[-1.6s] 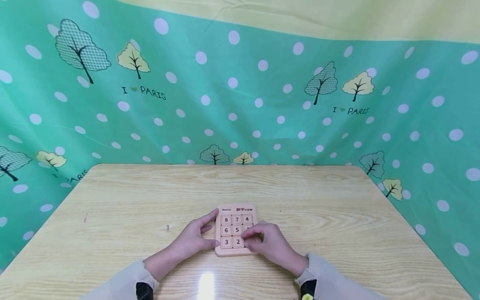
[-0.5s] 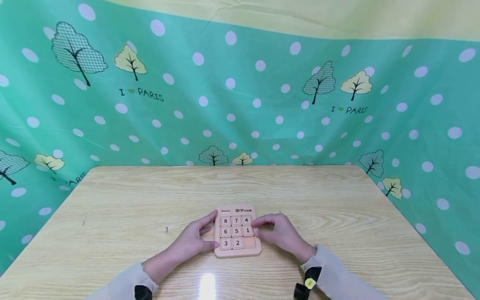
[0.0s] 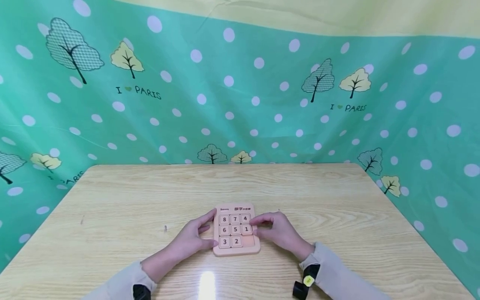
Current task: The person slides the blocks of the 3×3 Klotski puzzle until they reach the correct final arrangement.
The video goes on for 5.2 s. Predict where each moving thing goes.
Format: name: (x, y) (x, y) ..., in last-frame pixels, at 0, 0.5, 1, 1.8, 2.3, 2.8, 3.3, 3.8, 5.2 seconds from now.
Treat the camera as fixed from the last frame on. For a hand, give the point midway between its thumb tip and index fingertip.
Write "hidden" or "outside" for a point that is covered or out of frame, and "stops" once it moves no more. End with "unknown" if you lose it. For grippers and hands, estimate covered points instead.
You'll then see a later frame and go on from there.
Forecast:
wooden tile numbered 1: (247, 229) (248, 237) (248, 240) stops
wooden tile numbered 4: (245, 218) (245, 218) (245, 218) (245, 218) (245, 219) (245, 219) (245, 219) (245, 221) (246, 229)
right hand: (249, 230) (249, 236) (249, 240) (248, 228) (247, 221) (247, 219) (247, 219) (246, 221) (238, 219)

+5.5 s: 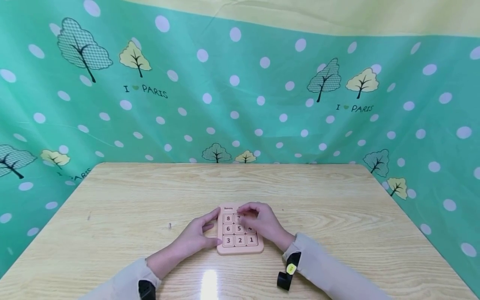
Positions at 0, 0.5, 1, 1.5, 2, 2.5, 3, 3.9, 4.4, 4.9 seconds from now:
wooden tile numbered 7: (239, 218) (239, 218) (239, 219) (240, 219) (245, 218) (250, 218) stops
right hand: (235, 217) (230, 219) (230, 218) (231, 219) (237, 219) (241, 218) (231, 218) (219, 219) stops

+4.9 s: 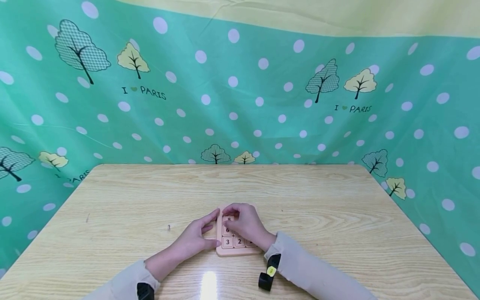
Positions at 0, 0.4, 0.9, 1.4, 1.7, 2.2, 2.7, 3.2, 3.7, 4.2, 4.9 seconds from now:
wooden tile numbered 6: (227, 230) (227, 230) (227, 230) (227, 230) (227, 230) (227, 230) (228, 230) (227, 227) (227, 223) stops
right hand: (219, 219) (225, 219) (230, 219) (229, 222) (227, 226) (227, 230) (227, 231) (226, 228) (225, 224) (225, 221) (227, 233)

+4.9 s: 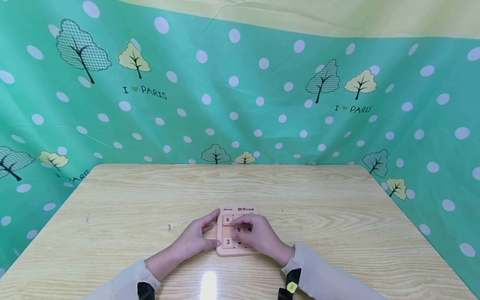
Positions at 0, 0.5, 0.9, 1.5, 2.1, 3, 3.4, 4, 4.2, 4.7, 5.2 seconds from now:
wooden tile numbered 3: (228, 242) (228, 242) (227, 241) (228, 236) (228, 230) stops
wooden tile numbered 2: (239, 242) (239, 242) (239, 242) (239, 242) (239, 242) (239, 242) (239, 241) (239, 241) (236, 242) (231, 242) (228, 242)
right hand: (227, 232) (227, 244) (227, 244) (227, 238) (226, 231) (238, 243) (242, 244) (241, 243) (238, 243) (232, 243) (230, 244)

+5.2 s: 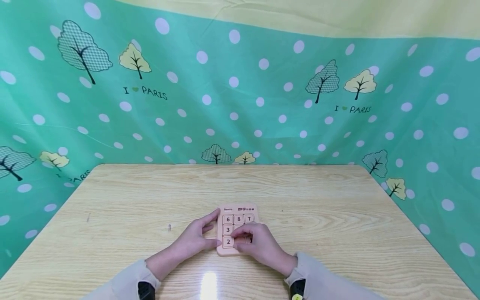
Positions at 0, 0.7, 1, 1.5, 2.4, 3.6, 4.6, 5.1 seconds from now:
wooden tile numbered 1: (251, 241) (251, 241) (252, 241) (250, 241) (239, 242) stops
wooden tile numbered 4: hidden (250, 229) (250, 229) (250, 229) hidden (249, 229) (251, 241) (251, 240)
right hand: (230, 244) (251, 242) (253, 242) (253, 242) (242, 243) (252, 231) (250, 240) (250, 237)

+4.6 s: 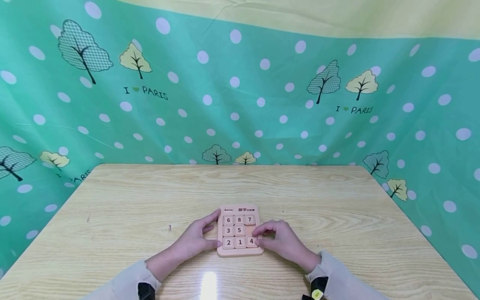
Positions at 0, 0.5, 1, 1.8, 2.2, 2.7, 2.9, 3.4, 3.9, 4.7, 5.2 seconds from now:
wooden tile numbered 7: (250, 220) (250, 220) (250, 220) (250, 220) (249, 220) (250, 228) (250, 230) (250, 230) (250, 230) hidden hidden
right hand: (251, 241) (251, 237) (249, 228) (247, 221) (247, 222) (248, 228) (248, 230) (247, 229) (242, 222) (231, 220) (230, 220)

